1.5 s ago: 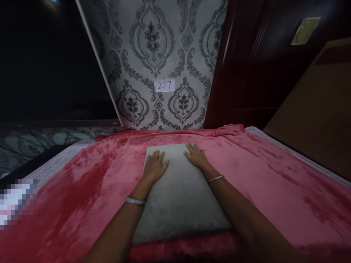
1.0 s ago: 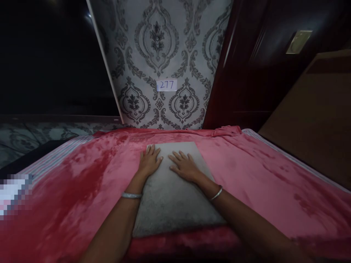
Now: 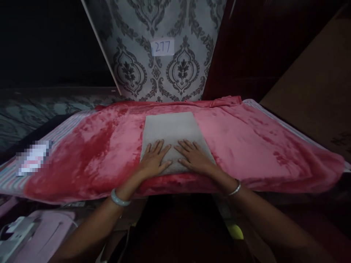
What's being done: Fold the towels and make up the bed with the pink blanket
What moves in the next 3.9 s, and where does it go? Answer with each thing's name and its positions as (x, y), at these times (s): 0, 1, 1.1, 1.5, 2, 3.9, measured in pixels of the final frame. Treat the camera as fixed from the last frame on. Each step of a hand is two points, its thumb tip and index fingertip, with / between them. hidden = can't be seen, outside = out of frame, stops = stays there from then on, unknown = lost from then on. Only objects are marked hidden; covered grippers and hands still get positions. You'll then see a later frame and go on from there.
folded grey towel: (172, 139) (177, 143) (178, 144) (176, 144) (187, 145) (205, 154)
left hand: (171, 163)/(170, 147) (175, 171)/(179, 161) (175, 171)/(179, 162) (175, 165)/(178, 161) (175, 165)/(179, 157) unknown
right hand: (178, 161)/(174, 148) (208, 160)/(200, 155) (205, 163)/(201, 157) (185, 160)/(183, 159) (200, 157)/(200, 151) (244, 148)/(243, 144)

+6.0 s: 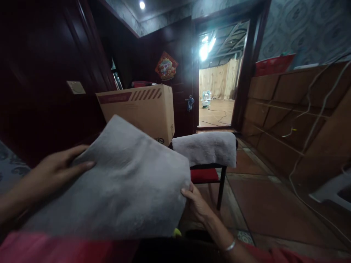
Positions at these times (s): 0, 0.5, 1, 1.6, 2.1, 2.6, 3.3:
folded grey towel: (121, 186) (198, 141) (208, 151) (208, 150) (208, 149) (208, 149) (205, 146)
left hand: (95, 160)/(98, 153) (185, 103)/(188, 98) (199, 132)/(199, 131) (178, 133)/(177, 132) (180, 145)/(184, 144) (182, 141)/(185, 141) (181, 141)/(181, 140)
right hand: (181, 190)/(179, 180) (217, 180)/(215, 170) (215, 167)/(216, 161) (216, 159)/(216, 153) (217, 158)/(219, 151) (247, 146)/(238, 142) (230, 141)/(228, 133)

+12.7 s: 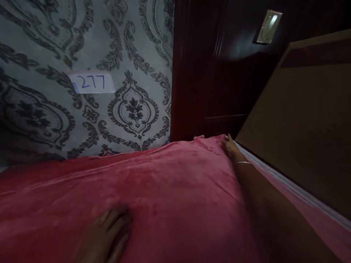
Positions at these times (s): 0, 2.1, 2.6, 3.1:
pink fleece blanket: (137, 205) (119, 234) outside outside
left hand: (121, 236)/(130, 220) outside unknown

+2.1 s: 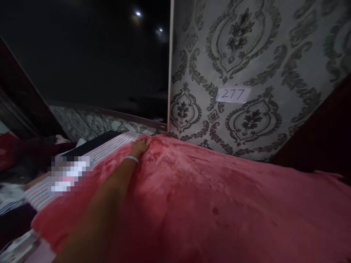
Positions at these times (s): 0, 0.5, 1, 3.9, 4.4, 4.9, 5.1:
pink fleece blanket: (211, 205) (211, 222) (230, 247) (207, 205) (206, 206) (218, 204) (221, 200)
left hand: (150, 142)/(146, 141) (99, 174)/(102, 170) (66, 200)/(60, 202) (137, 139)/(136, 138) (157, 140)/(156, 136) (210, 171)/(211, 163) (255, 209)/(255, 193)

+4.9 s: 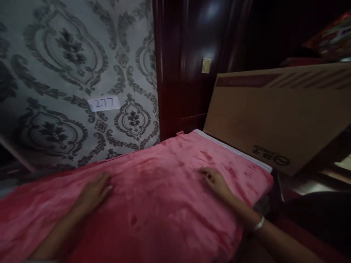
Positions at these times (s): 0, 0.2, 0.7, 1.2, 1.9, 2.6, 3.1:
pink fleece blanket: (137, 205) (141, 198) (155, 191) (155, 191) (155, 190) stops
left hand: (119, 184)/(120, 175) (156, 185)/(155, 173) (163, 190)/(162, 177) (164, 186)/(162, 175) (166, 188)/(165, 180) (165, 193)/(165, 176) (164, 196)/(168, 177)
right hand: (205, 176)/(198, 173) (236, 155)/(234, 151) (249, 157)/(248, 159) (259, 160)/(261, 164) unknown

